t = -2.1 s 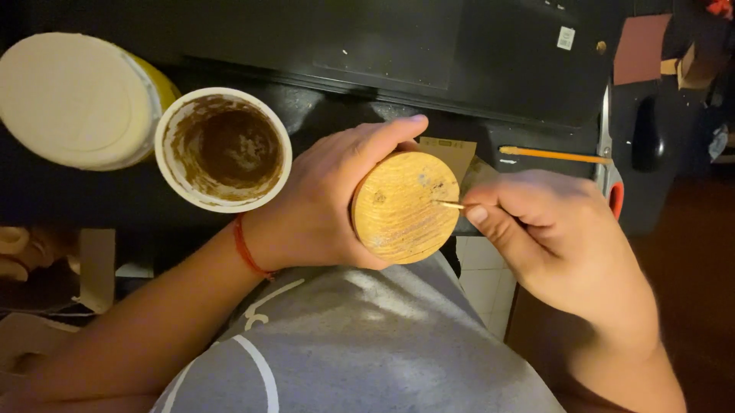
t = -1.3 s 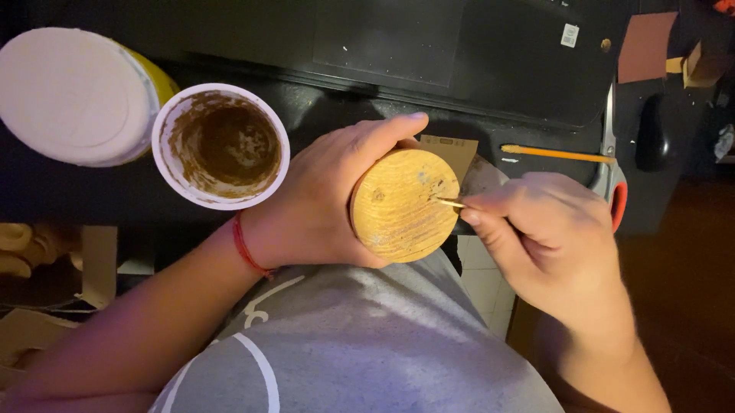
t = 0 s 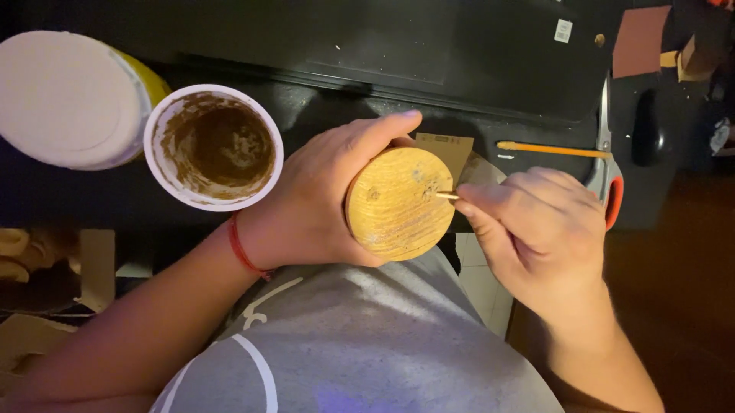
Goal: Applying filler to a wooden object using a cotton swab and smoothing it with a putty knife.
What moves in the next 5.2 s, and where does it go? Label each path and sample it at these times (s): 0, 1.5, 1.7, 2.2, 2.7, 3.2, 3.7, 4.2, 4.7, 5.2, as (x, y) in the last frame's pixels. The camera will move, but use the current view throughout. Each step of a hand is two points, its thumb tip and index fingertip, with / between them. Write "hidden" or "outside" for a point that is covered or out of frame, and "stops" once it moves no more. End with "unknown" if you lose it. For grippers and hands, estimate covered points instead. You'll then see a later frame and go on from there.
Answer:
cotton swab: (448, 195) (449, 191) (448, 189) (437, 192) (452, 178) (449, 187) (457, 181) (456, 181) (453, 177) (469, 156)
right hand: (458, 202)/(465, 201) (464, 189)/(485, 218) (466, 190)/(474, 223) (454, 203)/(462, 229) (471, 199)/(477, 210) (462, 215)/(463, 218) (477, 207)/(483, 206) (468, 194)/(476, 205) (471, 188)/(478, 201) (494, 163)/(496, 188)

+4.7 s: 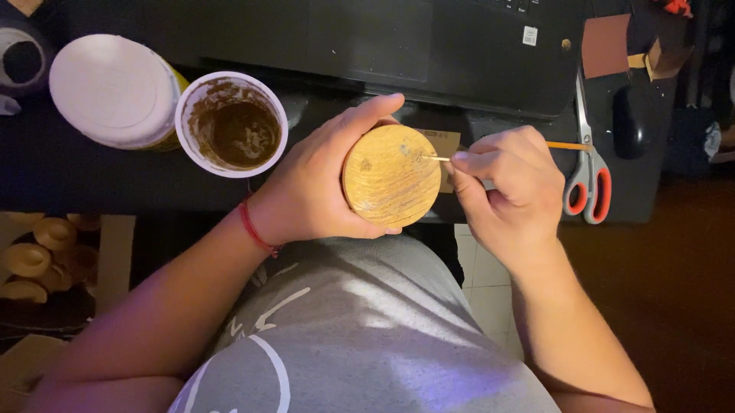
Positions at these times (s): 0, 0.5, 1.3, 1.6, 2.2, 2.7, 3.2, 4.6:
cotton swab: (440, 158) (453, 138) (462, 128) (468, 149) stops
putty knife with yellow handle: (468, 165) (468, 165) (468, 165) (512, 183) (588, 232) (576, 204) (512, 161) (473, 370)
left hand: (393, 233)/(395, 102) (394, 233)/(394, 100) (396, 231)/(399, 101) (397, 227)/(397, 97) (390, 230)/(392, 101) (394, 228)/(396, 101) (398, 225)/(400, 99) (362, 284)/(381, 276)
right hand: (453, 159)/(461, 171) (471, 135)/(475, 156) (479, 133)/(474, 128) (506, 211)/(522, 177) (622, 254)/(682, 223) (704, 179)/(665, 171) (589, 128)/(574, 104) (431, 350)/(425, 342)

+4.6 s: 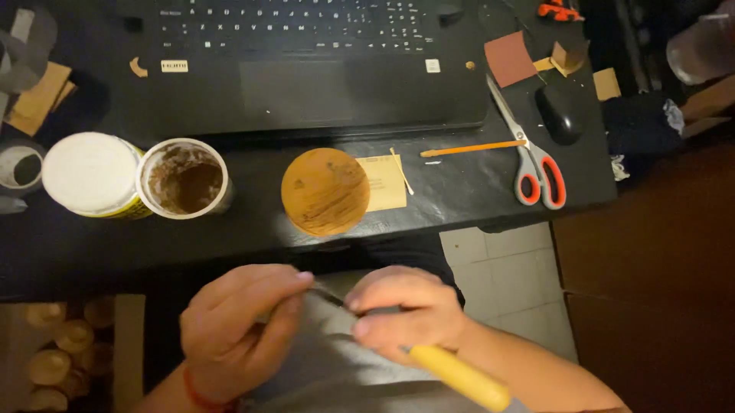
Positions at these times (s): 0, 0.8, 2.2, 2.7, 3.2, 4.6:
putty knife with yellow handle: (404, 348) (217, 402) outside outside outside outside
left hand: (294, 292)/(309, 281) (74, 408)/(79, 400) outside outside outside outside
right hand: (361, 336)/(354, 330) outside/(184, 361) outside outside outside/(152, 405) outside

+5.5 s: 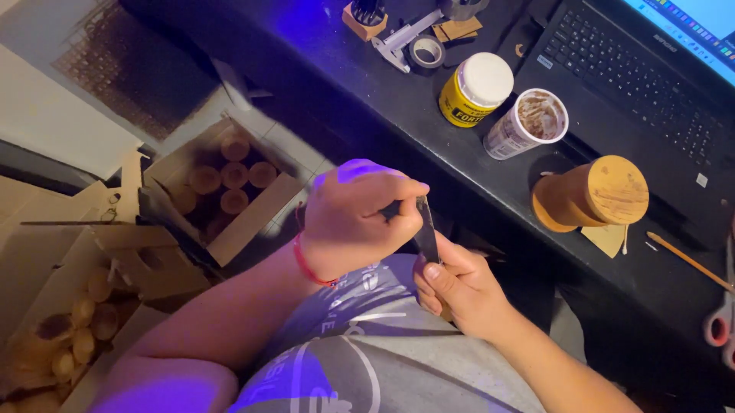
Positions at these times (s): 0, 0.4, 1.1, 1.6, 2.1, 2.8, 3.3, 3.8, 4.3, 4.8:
putty knife with yellow handle: (430, 247) (432, 247) (427, 245) (427, 246) (432, 248) (427, 248) (429, 249) (436, 248) (447, 254) (466, 244)
left hand: (403, 191)/(422, 190) (403, 191)/(420, 191) (381, 194)/(370, 215) (384, 196)/(385, 211) (387, 189)/(388, 206) (389, 188)/(375, 210) (380, 197)/(384, 217) (394, 188)/(399, 194) (303, 155)/(301, 167) (353, 208)/(363, 200)
right hand: (428, 270)/(405, 224) (430, 270)/(418, 220) (428, 263)/(411, 218) (424, 264)/(409, 223) (433, 265)/(412, 222) (426, 266)/(407, 224) (429, 263)/(412, 220) (442, 268)/(417, 227) (454, 265)/(428, 232) (470, 272)/(475, 226)

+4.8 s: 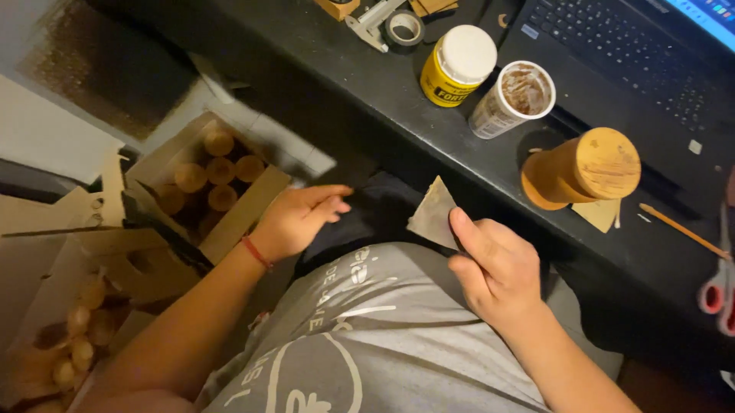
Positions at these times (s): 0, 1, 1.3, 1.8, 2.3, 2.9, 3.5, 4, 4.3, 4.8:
round wooden cup: (585, 169) (585, 169) (585, 169) (585, 169) (572, 150) (579, 181) (582, 188) (583, 185) (586, 183) (589, 183)
putty knife with yellow handle: (449, 233) (470, 229) (478, 257) (536, 242) (664, 219) (658, 180) (643, 172) (661, 164) (637, 164) (649, 166)
left hand: (335, 201)/(346, 192) (461, 213)/(445, 235) (399, 162)/(399, 204) (444, 183)/(446, 183) (587, 191)/(587, 86) (591, 207)/(612, 137) stops
right hand: (455, 262)/(457, 214) (461, 272)/(473, 241) (461, 271)/(450, 272) (558, 276)/(544, 242) (653, 258)/(653, 213) (675, 219)/(624, 167) (653, 208)/(611, 161) (688, 213)/(616, 158) (645, 199)/(622, 151) (651, 204)/(630, 155)

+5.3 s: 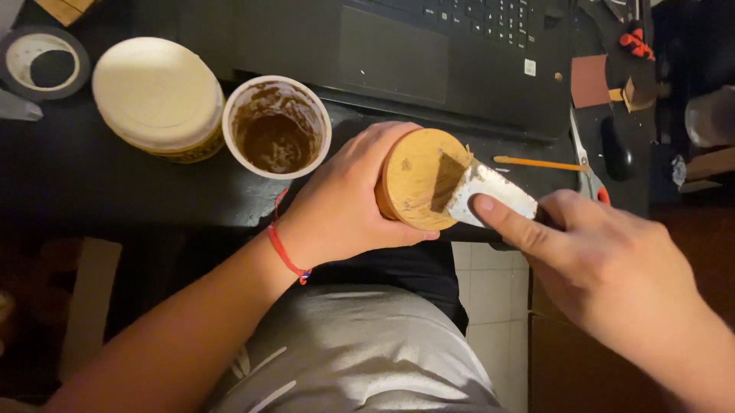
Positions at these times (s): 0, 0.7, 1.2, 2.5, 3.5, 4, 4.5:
putty knife with yellow handle: (519, 206) (506, 207) (505, 213) (507, 208) (508, 168) (506, 168) (518, 160)
right hand: (542, 246)/(487, 204) (521, 243)/(476, 200) (535, 249)/(472, 210) (529, 253)/(474, 206) (519, 207)/(499, 157) (517, 212)/(490, 160) (572, 225)/(490, 161)

